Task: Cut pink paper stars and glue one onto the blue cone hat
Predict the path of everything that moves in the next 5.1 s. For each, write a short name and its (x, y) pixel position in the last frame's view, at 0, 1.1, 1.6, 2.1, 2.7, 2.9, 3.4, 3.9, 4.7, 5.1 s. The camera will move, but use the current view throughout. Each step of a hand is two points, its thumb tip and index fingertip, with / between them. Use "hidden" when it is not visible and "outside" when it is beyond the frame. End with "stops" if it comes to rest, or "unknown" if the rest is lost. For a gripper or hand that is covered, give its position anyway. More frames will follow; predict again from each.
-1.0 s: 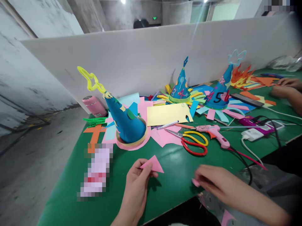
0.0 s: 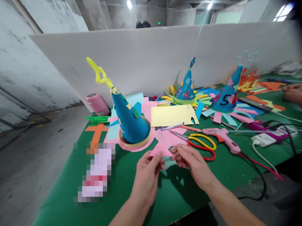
folded pink paper triangle: (161, 151) (162, 139) (166, 139) (164, 146) (167, 143) (168, 142) (166, 143) (161, 143) stops
left hand: (163, 153)/(162, 156) (164, 140)/(165, 145) (158, 141)/(155, 146) (167, 147)/(164, 153) (166, 146)/(162, 151) (164, 146)/(160, 150) (166, 145)/(164, 150) (163, 144)/(162, 149) (162, 142)/(161, 149) (162, 141)/(160, 148)
right hand: (175, 149)/(172, 156) (164, 139)/(170, 145) (167, 139)/(176, 142) (166, 147)/(176, 147) (170, 147)/(179, 144) (172, 144)/(182, 141) (170, 146)/(180, 145) (169, 146)/(173, 148) (168, 140)/(169, 146) (165, 142)/(173, 148)

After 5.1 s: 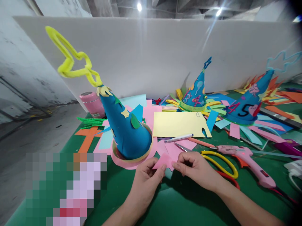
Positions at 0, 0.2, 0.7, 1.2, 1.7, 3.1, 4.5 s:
folded pink paper triangle: (166, 161) (166, 161) (173, 173) (170, 168) (168, 165) (171, 172) (172, 167)
left hand: (168, 164)/(166, 172) (167, 163)/(165, 172) (177, 174)/(170, 182) (174, 170)/(173, 176) (168, 167)/(174, 181) (174, 169)/(171, 177) (171, 167)/(171, 170)
right hand: (173, 164)/(183, 174) (174, 164)/(181, 173) (173, 161)/(176, 168) (173, 160)/(176, 167) (172, 164)/(171, 166) (172, 165)/(172, 167) (172, 159)/(170, 161)

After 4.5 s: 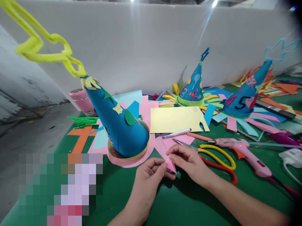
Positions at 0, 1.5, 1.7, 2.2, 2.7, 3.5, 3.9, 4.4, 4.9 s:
folded pink paper triangle: (170, 164) (164, 157) (166, 159) (165, 160) (166, 160) (167, 163) (168, 165) (169, 165) (167, 163)
left hand: (169, 163)/(170, 166) (169, 162)/(169, 159) (169, 163)/(170, 161) (168, 162)/(169, 164) (170, 164)/(170, 167) (171, 164)/(174, 170) (168, 163)/(176, 178) (168, 163)/(174, 179) (166, 162)/(172, 174)
right hand: (170, 156)/(168, 157) (169, 160)/(170, 163) (171, 163)/(172, 166) (171, 159)/(174, 162) (170, 158)/(173, 160) (170, 160)/(172, 166) (170, 161)/(174, 167) (171, 160)/(171, 164) (172, 163)/(171, 165)

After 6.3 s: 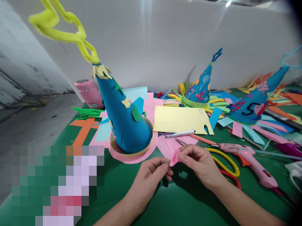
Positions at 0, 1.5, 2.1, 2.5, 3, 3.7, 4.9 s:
folded pink paper triangle: (175, 158) (171, 170) (172, 171) (172, 171) (171, 171) (170, 169) (175, 169)
left hand: (171, 164)/(174, 168) (173, 163)/(174, 168) (172, 164)/(172, 167) (172, 163)/(173, 163) (172, 163)/(173, 171) (170, 162)/(173, 166) (178, 168)/(176, 179)
right hand: (179, 158)/(181, 160) (172, 165)/(176, 171) (172, 164)/(177, 170) (172, 163)/(176, 170) (171, 165)/(177, 171) (170, 166)/(174, 176) (173, 158)/(177, 166)

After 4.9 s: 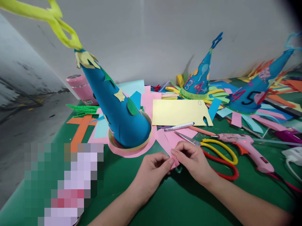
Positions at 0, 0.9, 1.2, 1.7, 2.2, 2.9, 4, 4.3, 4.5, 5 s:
folded pink paper triangle: (174, 161) (168, 155) (168, 155) (171, 148) (170, 157) (170, 152) (169, 154) (168, 154) (167, 155) (171, 149)
left hand: (176, 160)/(175, 170) (169, 155)/(170, 167) (168, 154)/(169, 166) (161, 150)/(161, 159) (170, 156)/(169, 166) (168, 153)/(170, 163) (172, 158)/(172, 160) (172, 157)/(172, 163) (170, 155)/(170, 163) (157, 145)/(161, 149)
right hand: (172, 151)/(176, 158) (173, 157)/(176, 162) (172, 156)/(175, 162) (174, 149)/(178, 155) (170, 153)/(174, 158) (172, 149)/(176, 157) (173, 155)/(174, 160) (174, 155)/(174, 160) (172, 153)/(174, 160) (175, 146)/(179, 155)

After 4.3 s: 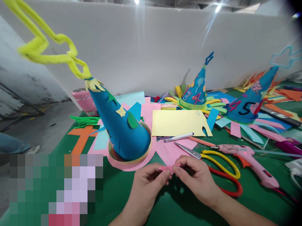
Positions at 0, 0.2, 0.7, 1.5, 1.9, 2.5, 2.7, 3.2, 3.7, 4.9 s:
folded pink paper triangle: (168, 168) (167, 168) (171, 163) (166, 169) (172, 171) (182, 173) (178, 164) (168, 168) (164, 164) (168, 166)
left hand: (172, 172)/(172, 178) (170, 169)/(171, 178) (157, 158)/(161, 162) (173, 170)/(173, 183) (170, 173)/(174, 174) (166, 180)/(177, 172) (156, 164)/(164, 163) (162, 175)/(169, 173) (165, 165)/(164, 168) (172, 172)/(173, 179)
right hand: (173, 169)/(174, 175) (172, 167)/(174, 174) (174, 159)/(179, 169) (172, 165)/(176, 174) (176, 175)/(175, 176) (181, 176)/(178, 177) (181, 166)/(182, 171) (172, 166)/(175, 176) (170, 169)/(169, 167) (171, 166)/(175, 175)

